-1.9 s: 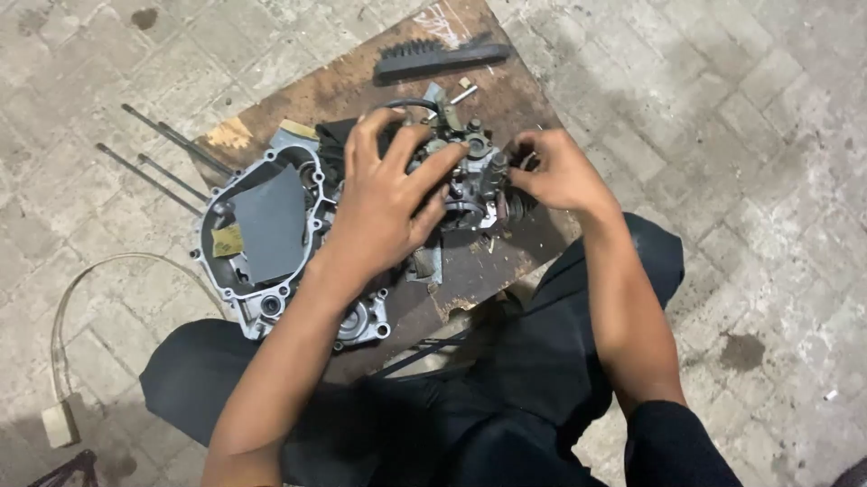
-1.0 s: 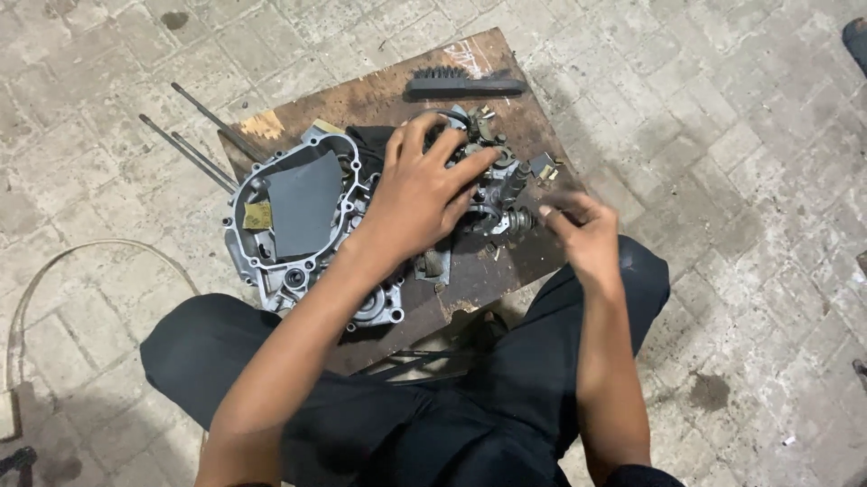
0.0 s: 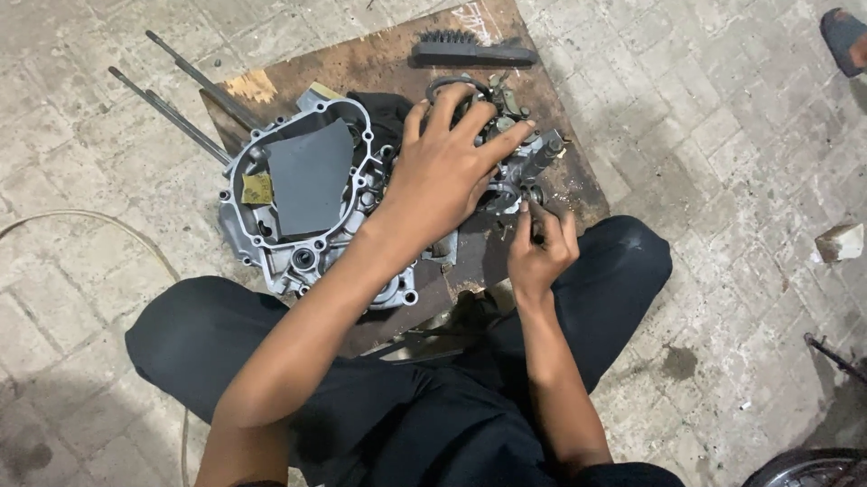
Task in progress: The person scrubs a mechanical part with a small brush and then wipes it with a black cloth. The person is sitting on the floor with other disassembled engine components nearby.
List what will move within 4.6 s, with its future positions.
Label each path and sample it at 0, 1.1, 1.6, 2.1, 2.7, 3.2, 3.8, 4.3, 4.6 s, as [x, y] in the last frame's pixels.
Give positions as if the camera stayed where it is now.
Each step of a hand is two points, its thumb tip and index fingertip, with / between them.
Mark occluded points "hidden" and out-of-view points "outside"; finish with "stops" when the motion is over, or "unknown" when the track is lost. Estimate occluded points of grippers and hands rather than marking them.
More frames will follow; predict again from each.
grey metal carburetor: [515, 165] [509, 165] [508, 171] [513, 169] [511, 165] [513, 161] [507, 152] stops
small dark folded piece of sandpaper: [530, 200] [533, 207] [536, 193] [541, 196] [542, 189] [537, 205] [522, 200] [504, 218] [501, 201]
left hand: [484, 166]/[523, 126] [479, 165]/[521, 125] [476, 163]/[524, 131] [484, 165]/[526, 133] [473, 161]/[520, 123] [484, 165]/[519, 122] [487, 150]/[527, 94] [474, 150]/[526, 83] [468, 138]/[524, 91]
right hand: [525, 207]/[530, 205] [530, 213]/[533, 213] [533, 198]/[537, 201] [536, 203]/[543, 203] [533, 200]/[545, 202] [525, 208]/[534, 210] [515, 208]/[519, 202] [509, 229]/[514, 218] [499, 200]/[515, 210]

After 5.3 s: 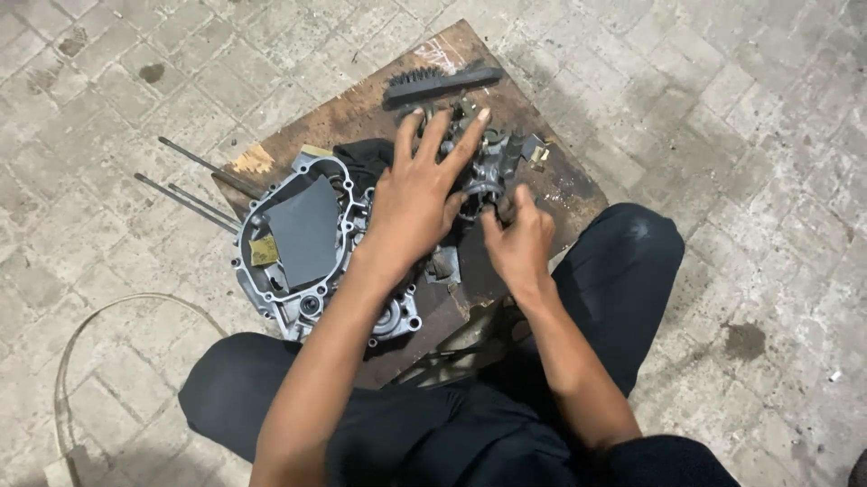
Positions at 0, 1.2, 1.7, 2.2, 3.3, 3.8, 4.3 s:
small dark folded piece of sandpaper: [496, 206] [536, 167] [520, 184] [519, 176] [508, 203] [500, 217] [498, 219]
left hand: [454, 194]/[481, 116] [464, 193]/[482, 117] [481, 180]/[482, 140] [472, 183]/[478, 139] [483, 182]/[479, 141] stops
right hand: [494, 212]/[504, 215] [534, 175]/[534, 160] [527, 191]/[531, 181] [522, 180]/[525, 168] [513, 211]/[513, 197] [507, 221]/[509, 212] [504, 225]/[508, 209]

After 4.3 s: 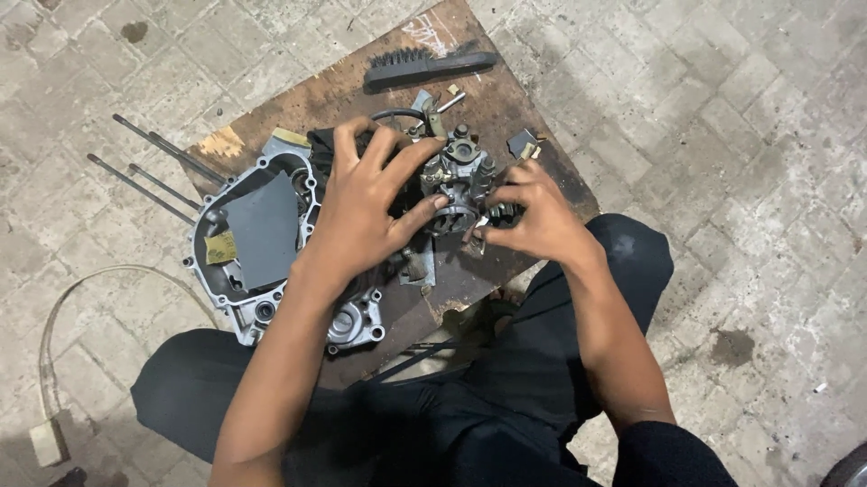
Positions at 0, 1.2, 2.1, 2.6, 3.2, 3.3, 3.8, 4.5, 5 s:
small dark folded piece of sandpaper: [475, 225] [474, 236] [474, 243] [502, 203] [505, 220] [509, 217] [487, 212] [521, 193] [544, 201]
right hand: [482, 232]/[487, 214] [472, 241]/[490, 210] [478, 245]/[489, 210] [530, 203]/[523, 202] [516, 222]/[522, 199] [516, 220]/[529, 196] [480, 225]/[484, 229] [536, 189]/[547, 183] [524, 207]/[537, 200]

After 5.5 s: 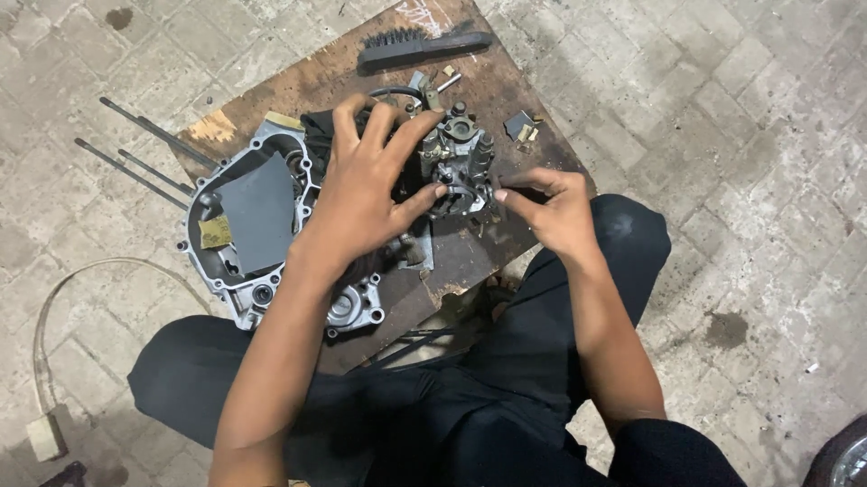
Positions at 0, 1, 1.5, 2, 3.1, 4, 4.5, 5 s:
left hand: [439, 187]/[442, 113] [433, 189]/[439, 114] [409, 180]/[437, 115] [413, 180]/[443, 112] stops
right hand: [500, 196]/[506, 184] [495, 204]/[497, 194] [490, 203]/[497, 191] [506, 210]/[505, 205] stops

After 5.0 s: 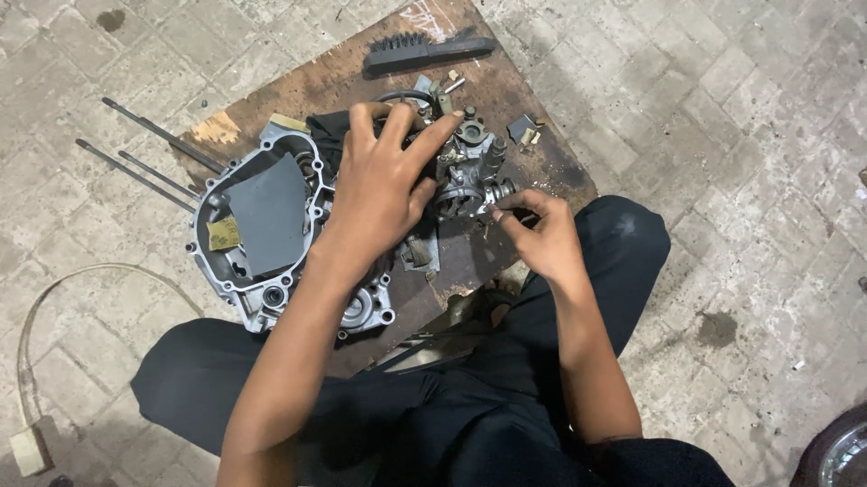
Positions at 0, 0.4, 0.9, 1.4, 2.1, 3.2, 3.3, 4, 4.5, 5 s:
right hand: [501, 213]/[500, 207] [498, 206]/[499, 197] [499, 200]/[500, 187] [495, 204]/[500, 195] [497, 199]/[503, 197] [502, 203]/[502, 203] [499, 199]/[501, 197] [497, 200]/[502, 192] [499, 200]/[507, 189] [503, 209]/[513, 200]

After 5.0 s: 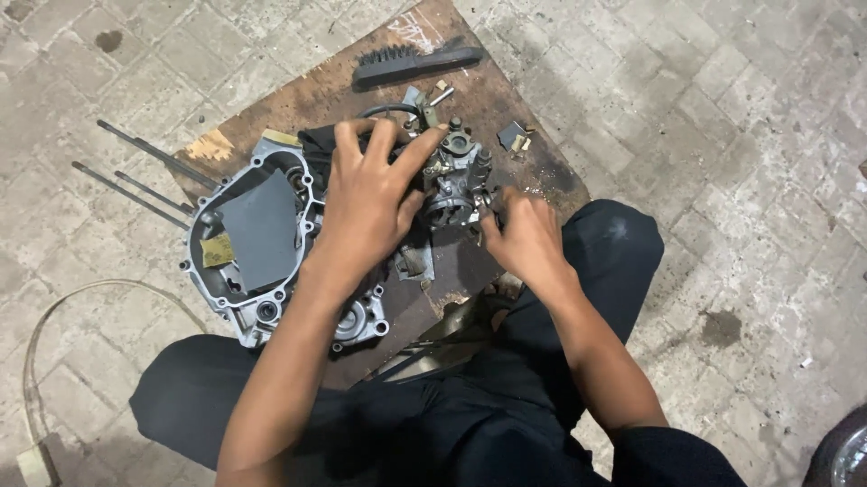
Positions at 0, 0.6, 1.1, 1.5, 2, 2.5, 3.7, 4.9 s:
small dark folded piece of sandpaper: [488, 206] [482, 196] [485, 200] [512, 201] [493, 199] [493, 187] [487, 196] [487, 206]
right hand: [493, 216]/[503, 207] [485, 196]/[492, 192] [490, 208]/[495, 207] [512, 205]/[508, 197] [499, 204]/[492, 182] [487, 196]/[498, 185] [482, 206]/[488, 183] [495, 228]/[489, 208]

